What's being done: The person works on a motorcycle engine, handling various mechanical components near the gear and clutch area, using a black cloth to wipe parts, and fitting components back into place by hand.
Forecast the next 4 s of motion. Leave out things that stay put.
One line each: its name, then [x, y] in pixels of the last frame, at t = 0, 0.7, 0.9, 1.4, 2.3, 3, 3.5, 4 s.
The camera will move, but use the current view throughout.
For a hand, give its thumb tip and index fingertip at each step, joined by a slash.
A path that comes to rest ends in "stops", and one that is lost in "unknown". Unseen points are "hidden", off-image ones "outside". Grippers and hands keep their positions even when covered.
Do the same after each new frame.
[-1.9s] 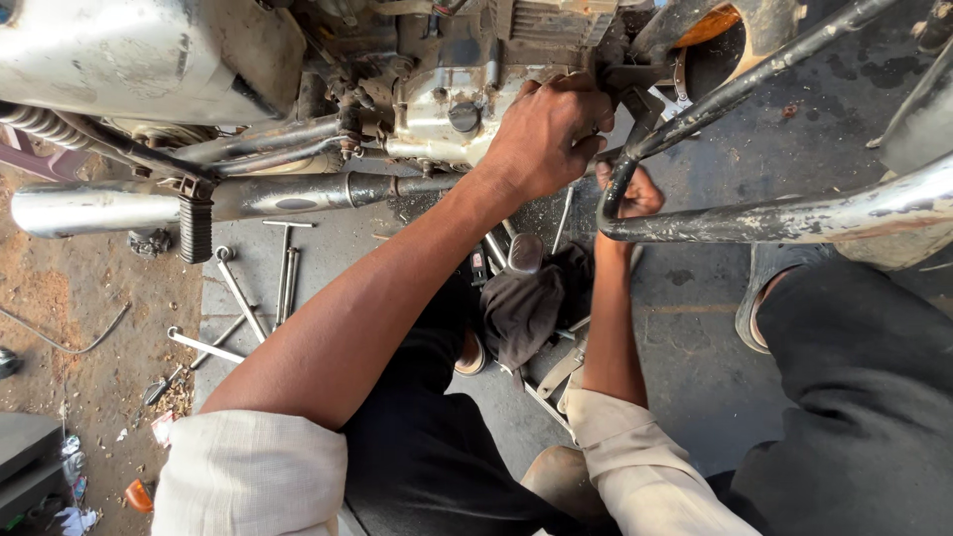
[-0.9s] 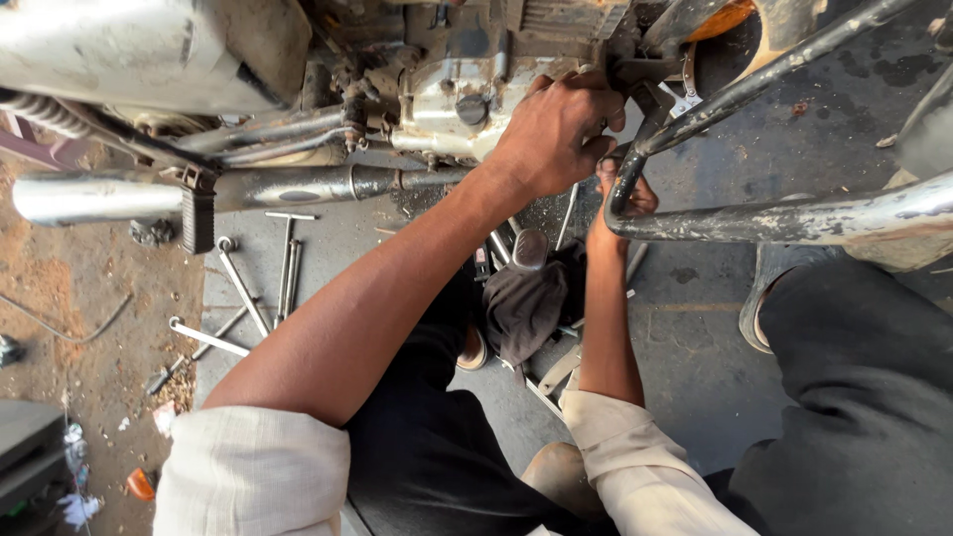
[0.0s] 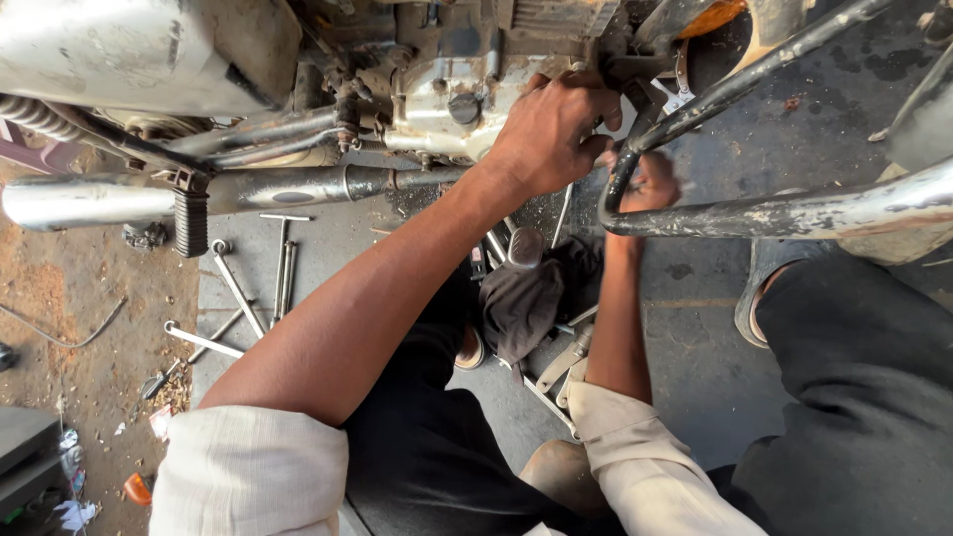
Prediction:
small metal spanner: [649, 168] [651, 172] [664, 161] [676, 166] [606, 167] [609, 163] [612, 153] [616, 159]
left hand: [600, 149]/[607, 127] [596, 152]/[602, 138] [604, 156]/[611, 134] [618, 160]/[609, 137] [583, 155]/[590, 134] [585, 154]/[595, 136] [592, 155]/[600, 140] [595, 151]/[602, 129]
right hand: [614, 147]/[624, 144] [608, 157]/[622, 162] [618, 150]/[623, 149] [616, 149]/[646, 152] [606, 152]/[614, 164] [605, 149]/[610, 160] [603, 149]/[602, 143] [606, 159]/[609, 149]

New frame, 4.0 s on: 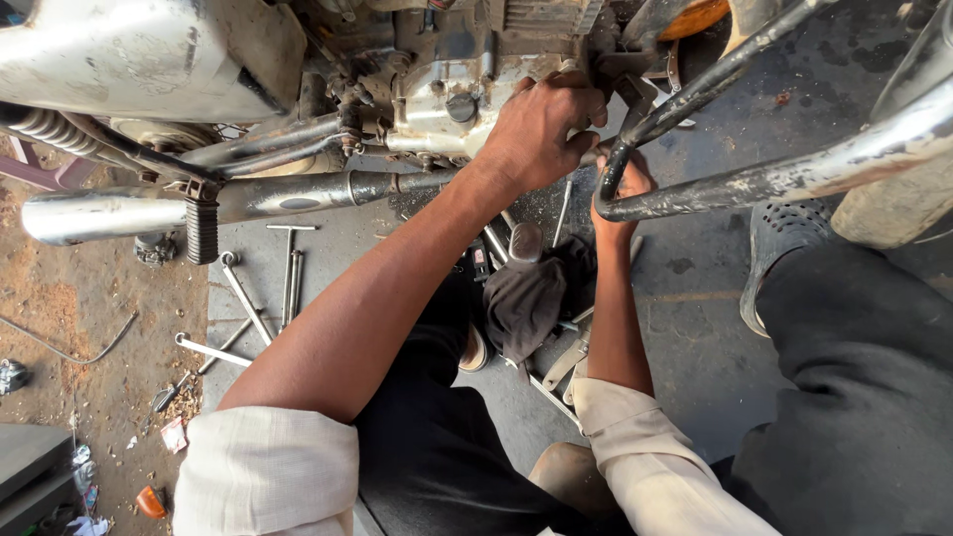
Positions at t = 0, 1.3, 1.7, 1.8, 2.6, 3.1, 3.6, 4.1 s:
small metal spanner: [608, 156] [647, 157] [612, 171] [595, 172] [599, 170] [618, 167] [651, 155] [614, 169]

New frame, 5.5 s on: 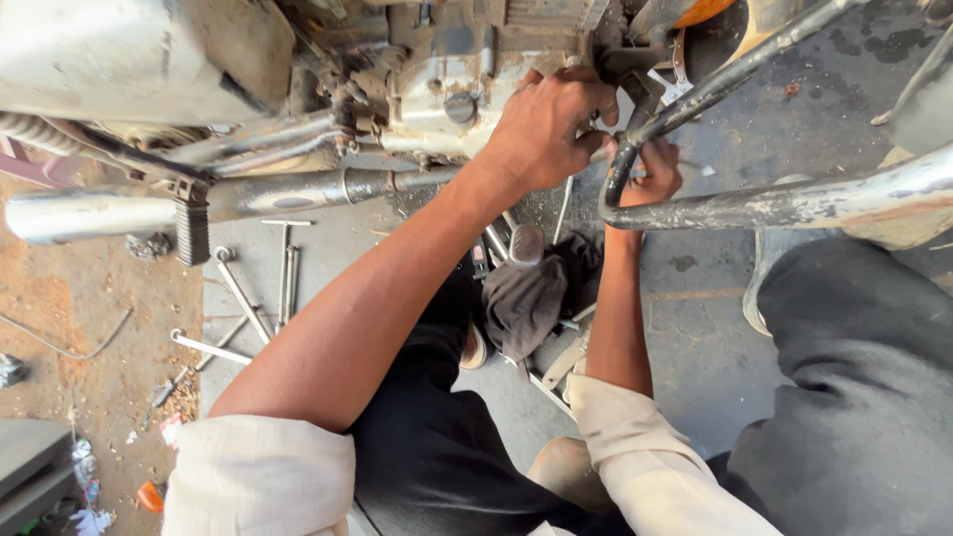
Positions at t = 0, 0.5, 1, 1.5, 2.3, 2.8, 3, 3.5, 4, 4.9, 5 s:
small metal spanner: [652, 155] [616, 167] [596, 172] [616, 169] [596, 168] [628, 163] [595, 170] [600, 170] [644, 156] [604, 172] [617, 169]
right hand: [610, 140]/[621, 141] [601, 144]/[605, 145] [586, 158]/[595, 155] [587, 147]/[601, 148] [586, 152]/[597, 148] [601, 140]/[606, 139] [586, 150]/[592, 150] [583, 151]/[592, 148] [606, 146]/[615, 145] [593, 156]/[602, 154] [603, 151]/[606, 150]

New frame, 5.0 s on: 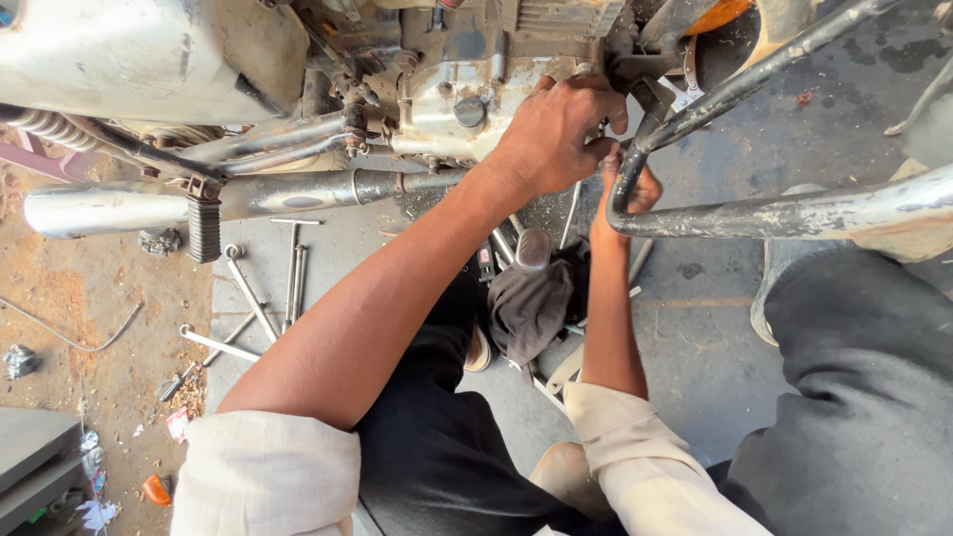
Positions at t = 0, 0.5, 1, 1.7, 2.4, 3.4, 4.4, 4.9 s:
small metal spanner: [622, 173] [612, 178] [607, 178] [648, 169] [654, 161] [604, 178] [611, 178] [655, 157]
right hand: [608, 155]/[611, 154] [602, 159]/[607, 153] [593, 164]/[606, 152] [604, 155]/[613, 152] [602, 146]/[616, 150] [587, 169]/[591, 161] [605, 160]/[602, 171] [611, 146]/[624, 146]

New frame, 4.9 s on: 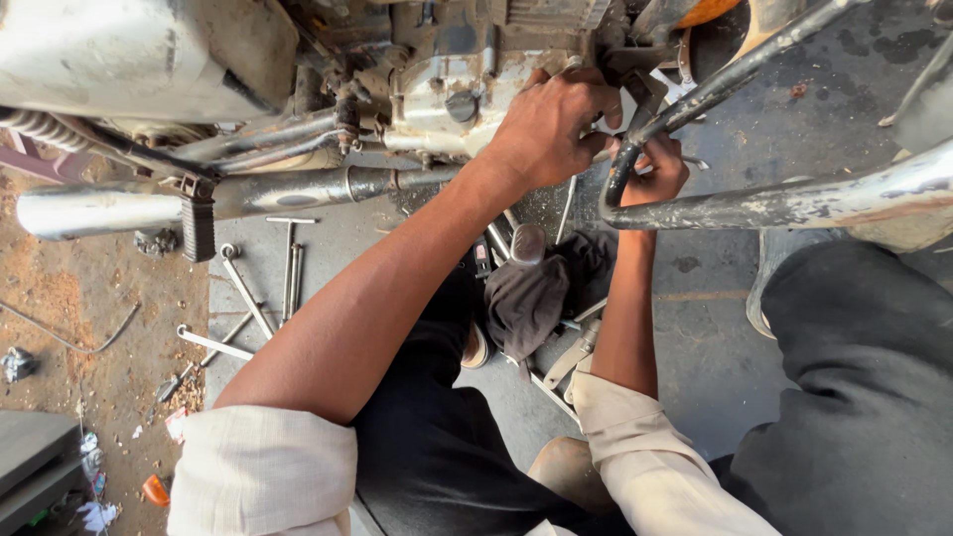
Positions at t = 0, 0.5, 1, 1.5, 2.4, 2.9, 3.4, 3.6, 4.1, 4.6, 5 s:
small metal spanner: [655, 149] [604, 170] [654, 148] [664, 153] [617, 168] [658, 160] [603, 174] [609, 173] [662, 154] [582, 173] [660, 151]
right hand: [611, 138]/[624, 138] [592, 146]/[596, 150] [613, 139]/[627, 132] [604, 141]/[621, 141] [599, 152]/[603, 144] [614, 144]/[619, 145] [595, 161]/[606, 152] [596, 153]/[596, 151] [621, 148]/[623, 140] [570, 169]/[584, 161] [616, 148]/[624, 139]

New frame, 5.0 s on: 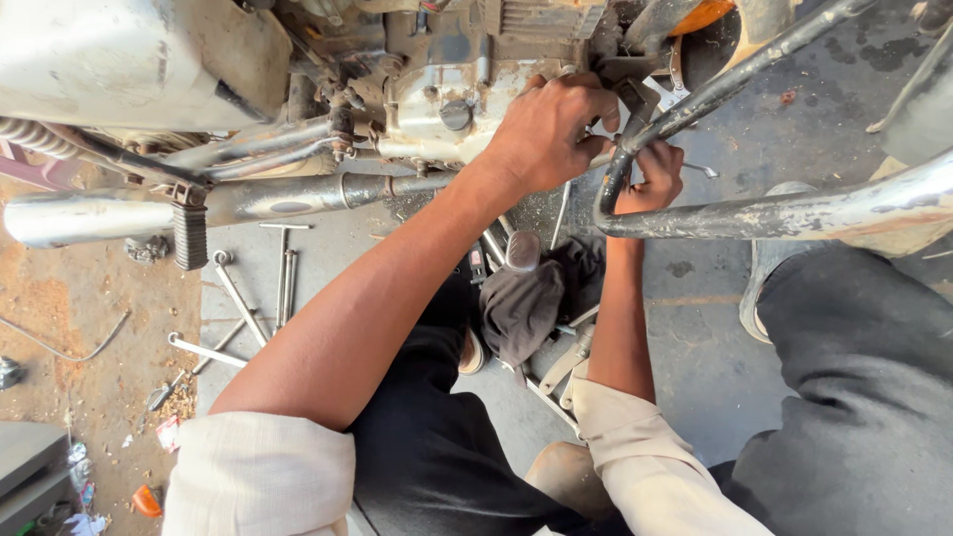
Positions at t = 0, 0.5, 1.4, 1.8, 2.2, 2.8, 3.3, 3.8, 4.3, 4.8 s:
small metal spanner: [660, 155] [606, 172] [622, 175] [642, 168] [644, 160] [651, 157] [657, 155] hidden hidden hidden
left hand: [600, 150]/[604, 128] [597, 145]/[612, 127] [605, 130]/[615, 115] [600, 133]/[610, 119] [574, 153]/[597, 143] [612, 108]/[628, 65] [613, 108]/[632, 57] [614, 93]/[628, 63] [608, 87]/[671, 28] [614, 99]/[673, 30]
right hand: [616, 152]/[624, 142] [597, 161]/[602, 154] [611, 155]/[618, 149] [611, 152]/[618, 150] [634, 151]/[642, 143] [635, 157]/[648, 159] [766, 98]/[756, 114] [630, 150]/[612, 158] [708, 109]/[684, 113] [727, 124]/[696, 126]

